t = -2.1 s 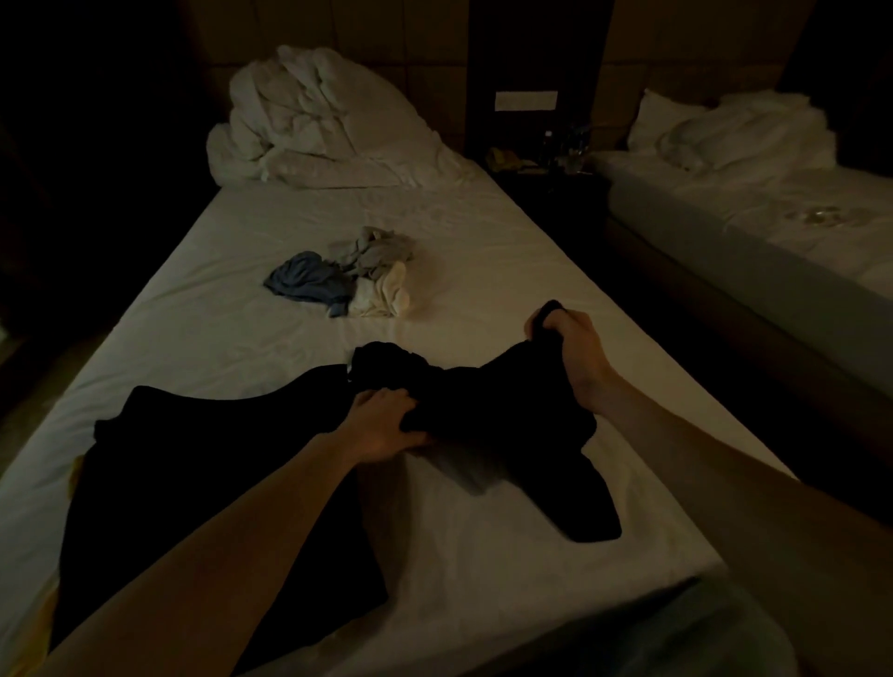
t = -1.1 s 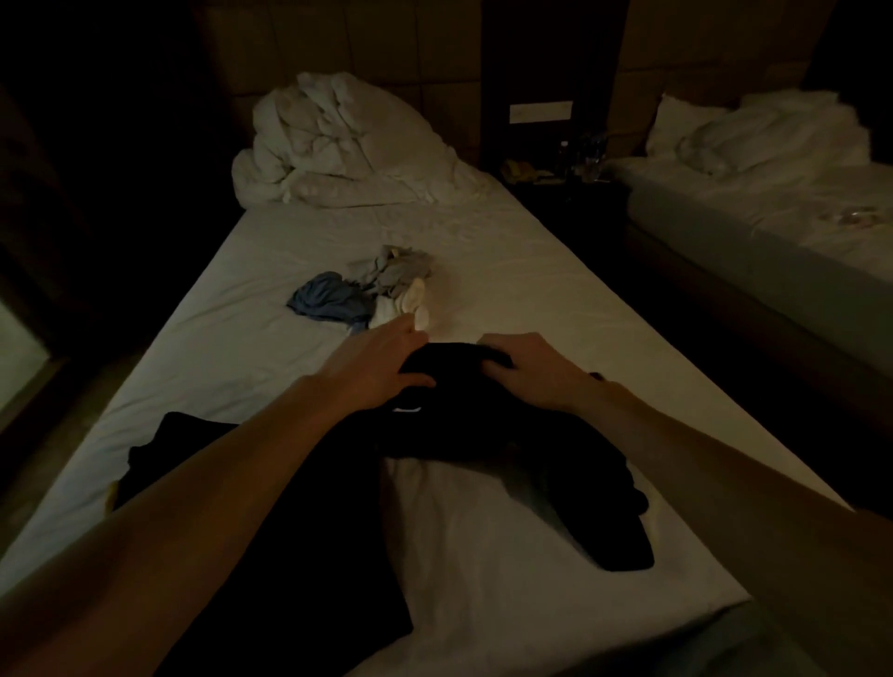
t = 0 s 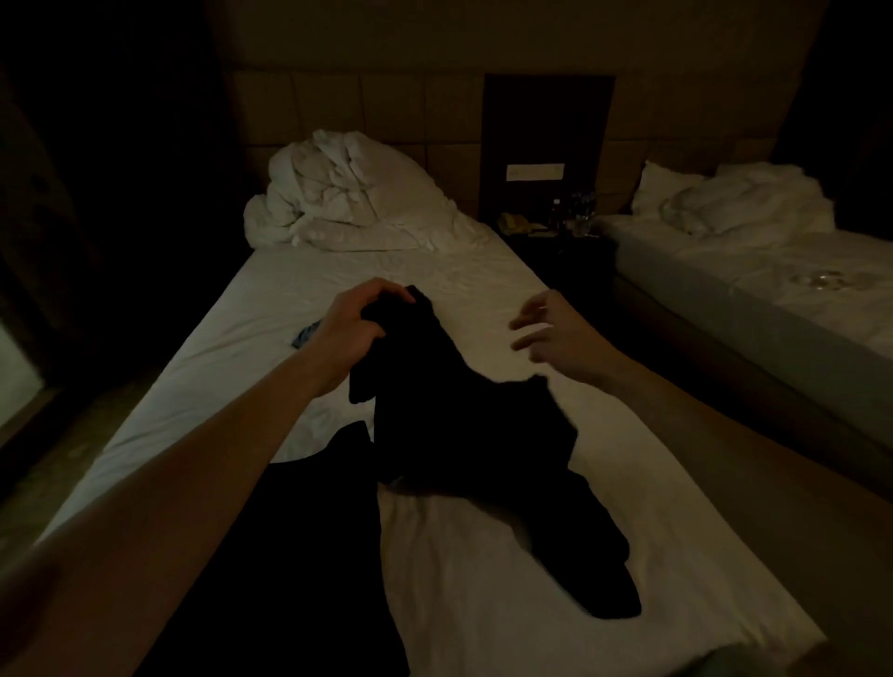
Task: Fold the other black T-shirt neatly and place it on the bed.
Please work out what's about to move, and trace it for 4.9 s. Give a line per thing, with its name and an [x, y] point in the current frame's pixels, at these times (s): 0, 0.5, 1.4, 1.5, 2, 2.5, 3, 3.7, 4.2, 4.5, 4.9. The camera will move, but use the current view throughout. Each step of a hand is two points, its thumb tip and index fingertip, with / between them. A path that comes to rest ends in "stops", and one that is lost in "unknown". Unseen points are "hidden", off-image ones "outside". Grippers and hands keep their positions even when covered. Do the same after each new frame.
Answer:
black T-shirt: [472, 433] [473, 420] [472, 456] [472, 474] [495, 484] [477, 495] [460, 483] [491, 434] [573, 465] [580, 522] [482, 444]
left hand: [374, 339]/[412, 303] [394, 344]/[394, 350] [422, 362]/[440, 360] [431, 354]/[448, 354] [408, 348]/[414, 348] [402, 405]/[387, 395] [387, 408]/[364, 403] [383, 367]/[364, 376] [373, 235]/[320, 238] [397, 62]/[296, 60] [378, 221]/[354, 232]
right hand: [535, 346]/[522, 317] [461, 288]/[466, 304] [511, 343]/[513, 305] [451, 362]/[476, 329] [456, 404]/[449, 399] [518, 391]/[503, 402] [475, 411]/[467, 410] [574, 344]/[565, 324] [777, 227]/[792, 197] outside [579, 207]/[574, 209]

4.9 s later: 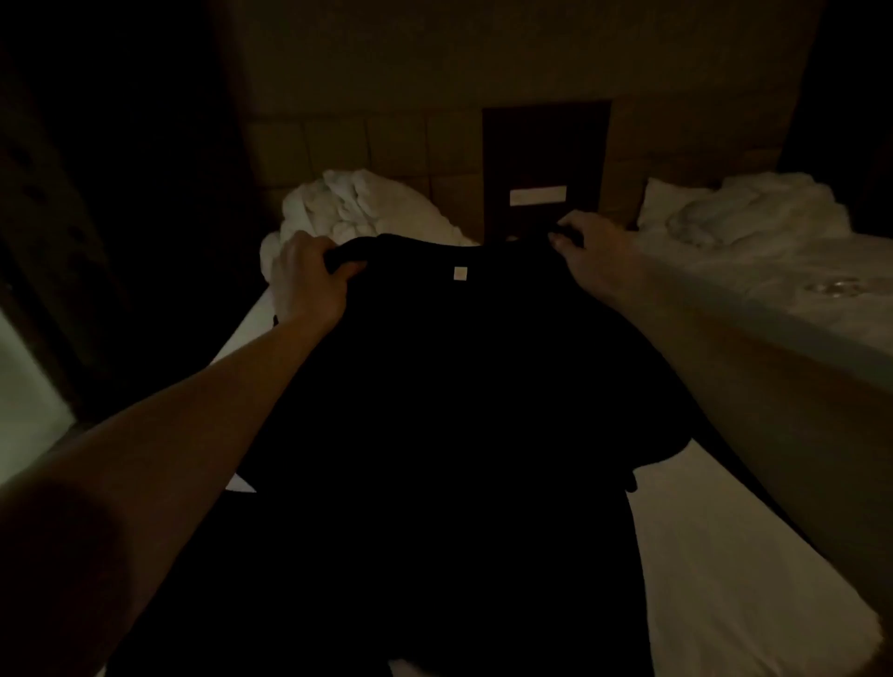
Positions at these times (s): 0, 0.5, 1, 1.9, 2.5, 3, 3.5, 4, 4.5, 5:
black T-shirt: [467, 468] [476, 529] [481, 545] [505, 526] [500, 536] [493, 530] [474, 538] [477, 528] [477, 515] [475, 464]
left hand: [359, 256]/[338, 267] [407, 378]/[401, 385] [372, 416]/[353, 425] [432, 376]/[433, 383] [455, 536]/[449, 516] [420, 582]/[393, 618] [390, 636]/[392, 590] outside/[459, 657] [422, 651]/[445, 612] [406, 454]/[403, 447]
right hand: [552, 232]/[549, 234] [490, 356]/[496, 358] [519, 389]/[527, 383] [552, 383]/[551, 371] [529, 493]/[535, 477] [613, 589]/[610, 577] [585, 633]/[586, 621] outside/[586, 648] [603, 600]/[586, 581] [554, 402]/[553, 407]

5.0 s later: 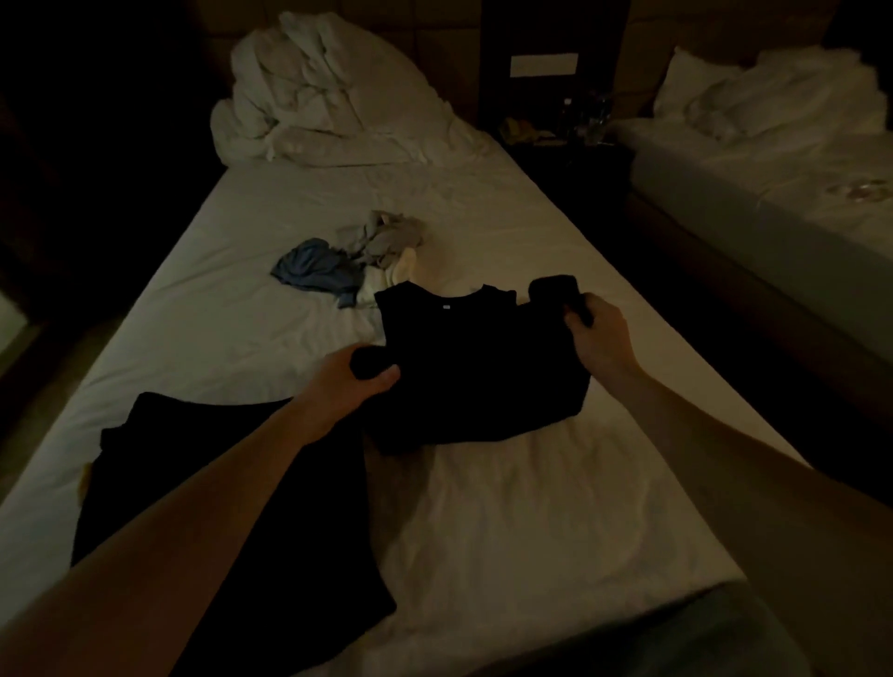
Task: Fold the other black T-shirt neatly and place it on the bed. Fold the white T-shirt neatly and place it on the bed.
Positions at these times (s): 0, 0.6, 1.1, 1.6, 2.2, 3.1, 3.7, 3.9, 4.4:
black T-shirt: [467, 374] [467, 403] [462, 375] [465, 338] [316, 435] [326, 526] [326, 506] stops
left hand: [396, 368]/[393, 360] [393, 283]/[385, 293] [391, 299]/[391, 291] [353, 288]/[339, 281] outside [258, 448]/[252, 402] [285, 372]/[274, 342] [330, 335]/[317, 310] [379, 322]/[366, 300]
right hand: [567, 311]/[565, 317] [498, 283]/[502, 289] [504, 273]/[504, 269] [551, 250]/[549, 235] [389, 349]/[383, 333] [269, 458]/[271, 410] [347, 354]/[355, 325] [378, 326]/[384, 295] [406, 295]/[399, 282]

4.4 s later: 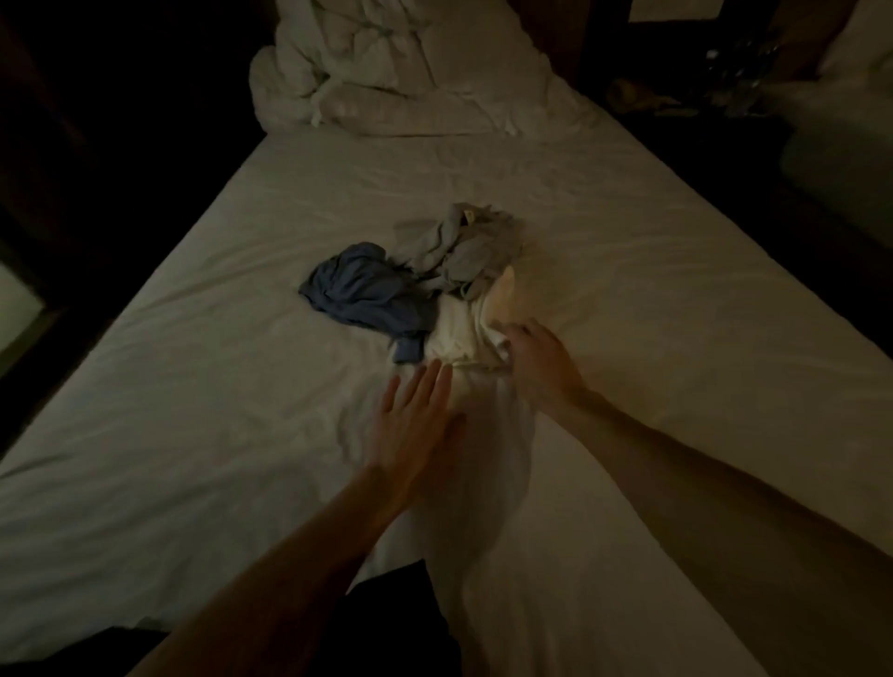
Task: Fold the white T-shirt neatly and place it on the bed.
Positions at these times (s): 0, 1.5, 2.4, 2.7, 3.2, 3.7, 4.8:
white T-shirt: [472, 327] outside outside outside outside outside outside

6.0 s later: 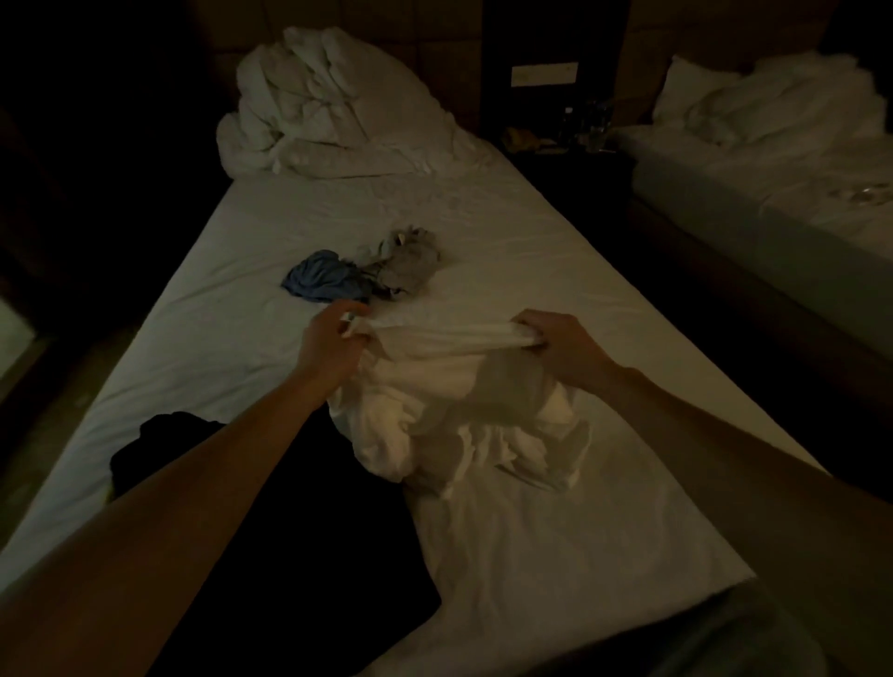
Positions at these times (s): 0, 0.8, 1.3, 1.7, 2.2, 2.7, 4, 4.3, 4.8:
white T-shirt: [458, 405] [444, 416] [430, 421] [432, 430] [487, 428] [482, 431] [473, 408] [449, 405] [445, 404]
left hand: [364, 334]/[370, 323] [404, 334]/[379, 349] [348, 346]/[339, 364] [366, 352]/[351, 362] [477, 437]/[450, 412] [449, 386]/[452, 379] [408, 335]/[372, 346] [355, 326]/[366, 315] [361, 317]/[351, 326]
right hand: [524, 344]/[511, 331] [510, 393]/[521, 383] [473, 457]/[486, 431] [491, 381]/[503, 363] [510, 339]/[521, 342] [519, 386]/[513, 344] [494, 331]/[498, 320] [534, 325]/[531, 331] [570, 328]/[557, 322]

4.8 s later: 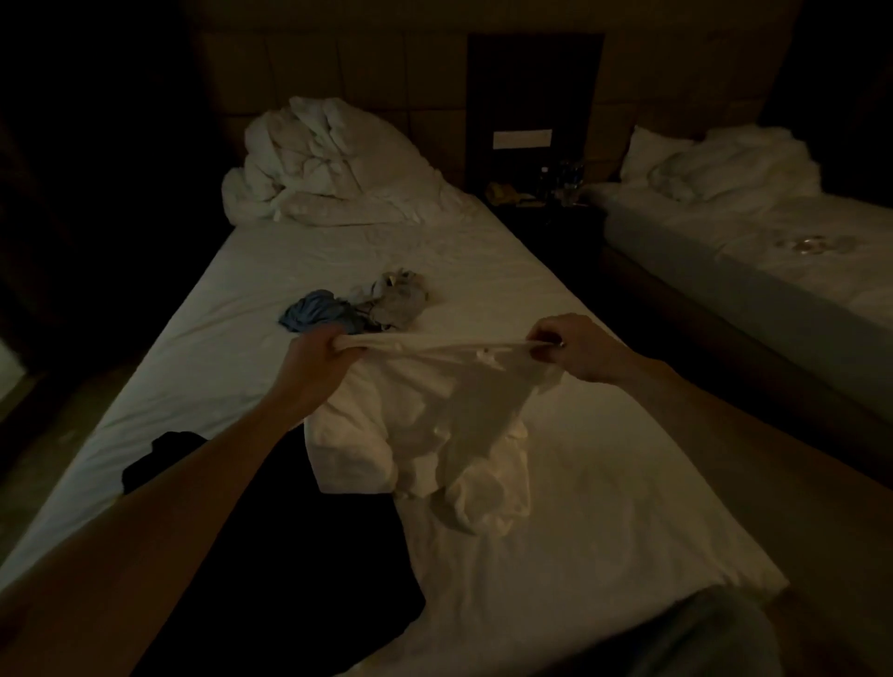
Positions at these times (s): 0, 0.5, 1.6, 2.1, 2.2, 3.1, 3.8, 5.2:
white T-shirt: [430, 419] [439, 388] [513, 248] [461, 362] [456, 375] [457, 444] [475, 433] [476, 505]
left hand: [358, 343]/[349, 350] [275, 265]/[287, 266] outside [357, 210]/[327, 226] [372, 255]/[345, 269] [343, 385]/[336, 392] [396, 317]/[397, 308] [406, 588]/[414, 532]
right hand: [537, 353]/[526, 348] [532, 321]/[529, 295] outside [510, 179]/[523, 198] [495, 228]/[511, 245] [507, 353]/[524, 350] [542, 334]/[545, 341] [587, 570]/[586, 535]

